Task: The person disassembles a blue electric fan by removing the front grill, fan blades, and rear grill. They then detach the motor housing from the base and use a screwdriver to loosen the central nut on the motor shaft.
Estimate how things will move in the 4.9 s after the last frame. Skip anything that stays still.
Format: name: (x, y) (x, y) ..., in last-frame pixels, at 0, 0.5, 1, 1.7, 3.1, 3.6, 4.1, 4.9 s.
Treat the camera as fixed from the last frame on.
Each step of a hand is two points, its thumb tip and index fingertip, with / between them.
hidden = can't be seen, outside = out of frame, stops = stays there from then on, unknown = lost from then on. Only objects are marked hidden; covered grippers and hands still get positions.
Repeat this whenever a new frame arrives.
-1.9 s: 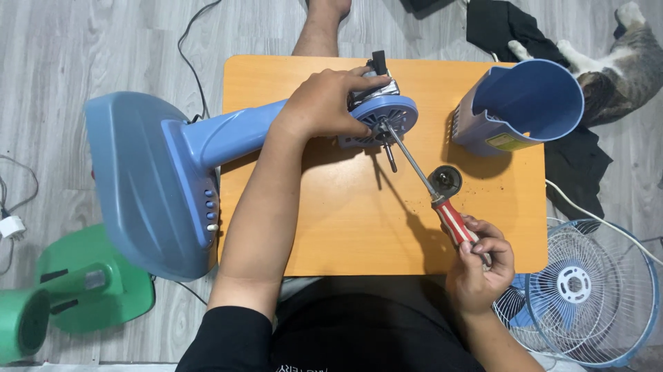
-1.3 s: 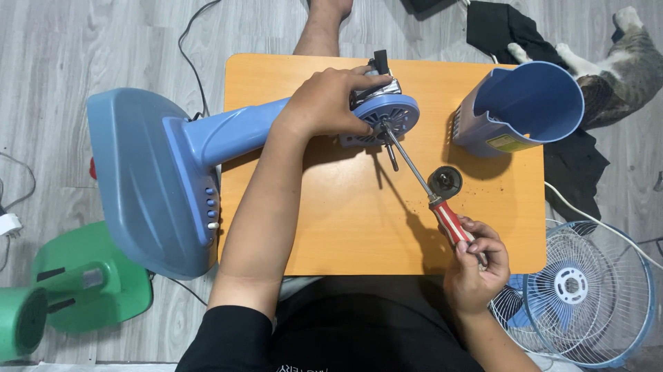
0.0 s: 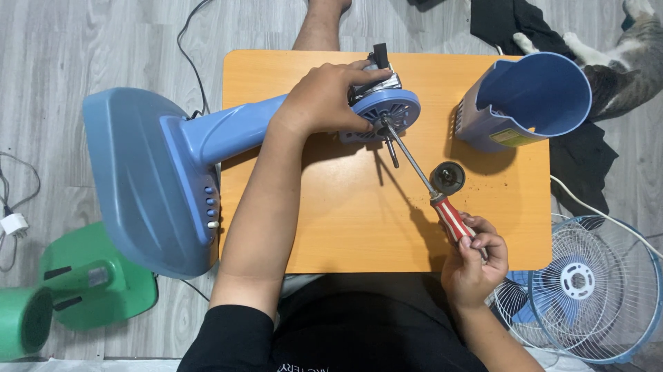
red and white handled screwdriver: (437, 197) (437, 195) (426, 199) (443, 186) (436, 186) (429, 189) (442, 204) (451, 196)
left hand: (361, 134)/(386, 72) (361, 132)/(387, 72) (361, 131)/(385, 72) (362, 129)/(381, 73) (361, 118)/(389, 95) (361, 113)/(381, 111) (364, 107)/(368, 103) (359, 127)/(383, 109)
right hand: (463, 241)/(475, 246) (469, 236)/(478, 240) (455, 258)/(467, 233) (467, 242)/(483, 227) (454, 240)/(483, 222) (443, 235)/(460, 236) (471, 250)/(489, 249) (490, 241)/(505, 238)

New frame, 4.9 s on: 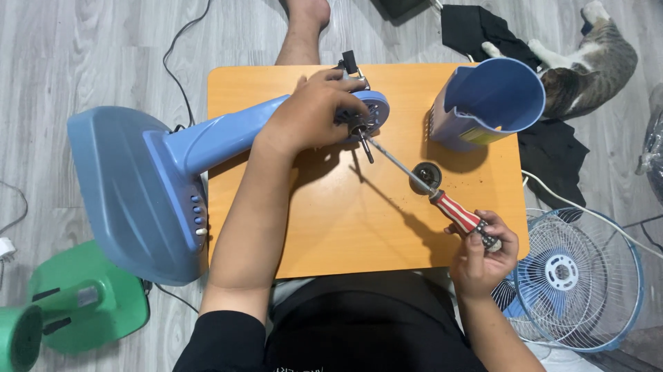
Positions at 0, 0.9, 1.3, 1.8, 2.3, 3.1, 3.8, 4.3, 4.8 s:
red and white handled screwdriver: (434, 194) (426, 184) (427, 187) (426, 187) (424, 193) (416, 191) (418, 191) (410, 197) (425, 202)
right hand: (473, 235)/(487, 230) (457, 226)/(473, 222) (457, 232)/(472, 227) (456, 231)/(469, 227) (441, 236)/(458, 240) (437, 244)/(454, 234) (434, 240)/(450, 233) (419, 244)/(438, 250) (444, 249)/(471, 258)

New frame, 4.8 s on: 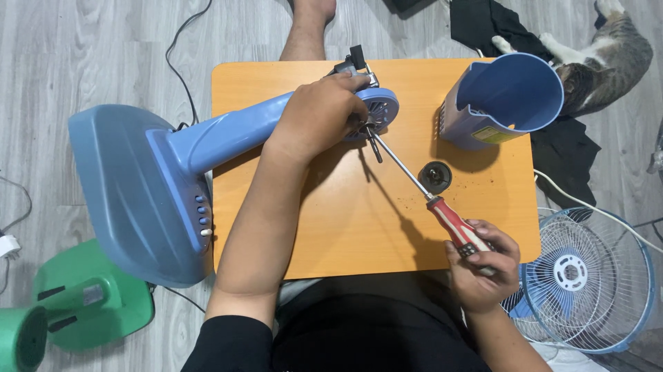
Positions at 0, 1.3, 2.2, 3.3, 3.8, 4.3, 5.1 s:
red and white handled screwdriver: (431, 199) (396, 196) (398, 195) (407, 195) (435, 207) (449, 216) (475, 142)
left hand: (351, 120)/(360, 118) (352, 122)/(358, 118) (357, 113)/(355, 108) (352, 127)/(354, 61) (351, 125)/(356, 65) (351, 125)/(360, 84) (355, 118)/(354, 121)
right hand: (450, 248)/(478, 258) (388, 211)/(393, 200) (447, 176)/(449, 170) (417, 236)/(418, 217) (466, 246)/(486, 241) (506, 253)/(530, 236) (584, 151)/(610, 87)

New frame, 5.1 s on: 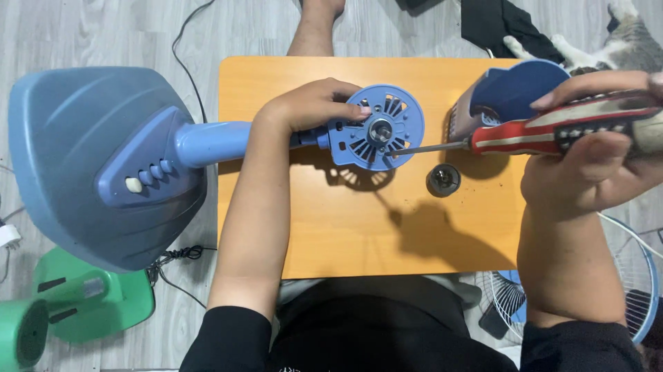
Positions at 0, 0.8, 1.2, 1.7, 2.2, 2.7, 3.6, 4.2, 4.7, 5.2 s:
red and white handled screwdriver: (492, 139) (464, 124) (474, 114) (463, 113) (409, 139) (425, 130) (389, 97) (389, 53) (382, 65) (401, 59)
left hand: (364, 113)/(363, 117) (366, 96)/(361, 113) (366, 92)/(364, 108) (366, 93)/(361, 111) (366, 89)/(362, 105) (359, 86)/(356, 102) (351, 79)/(354, 92) (342, 81)/(336, 78) (348, 80)/(348, 81) (353, 79)/(354, 96)
right hand: (611, 152)/(646, 82) (509, 125)/(573, 60) (538, 96)/(590, 39) (508, 108)/(571, 43) (423, 157)/(404, 128) (403, 199)/(365, 97) (327, 50)/(365, 80) (358, 71)/(352, 36) (383, 74)/(344, 9) (401, 75)/(383, 34)

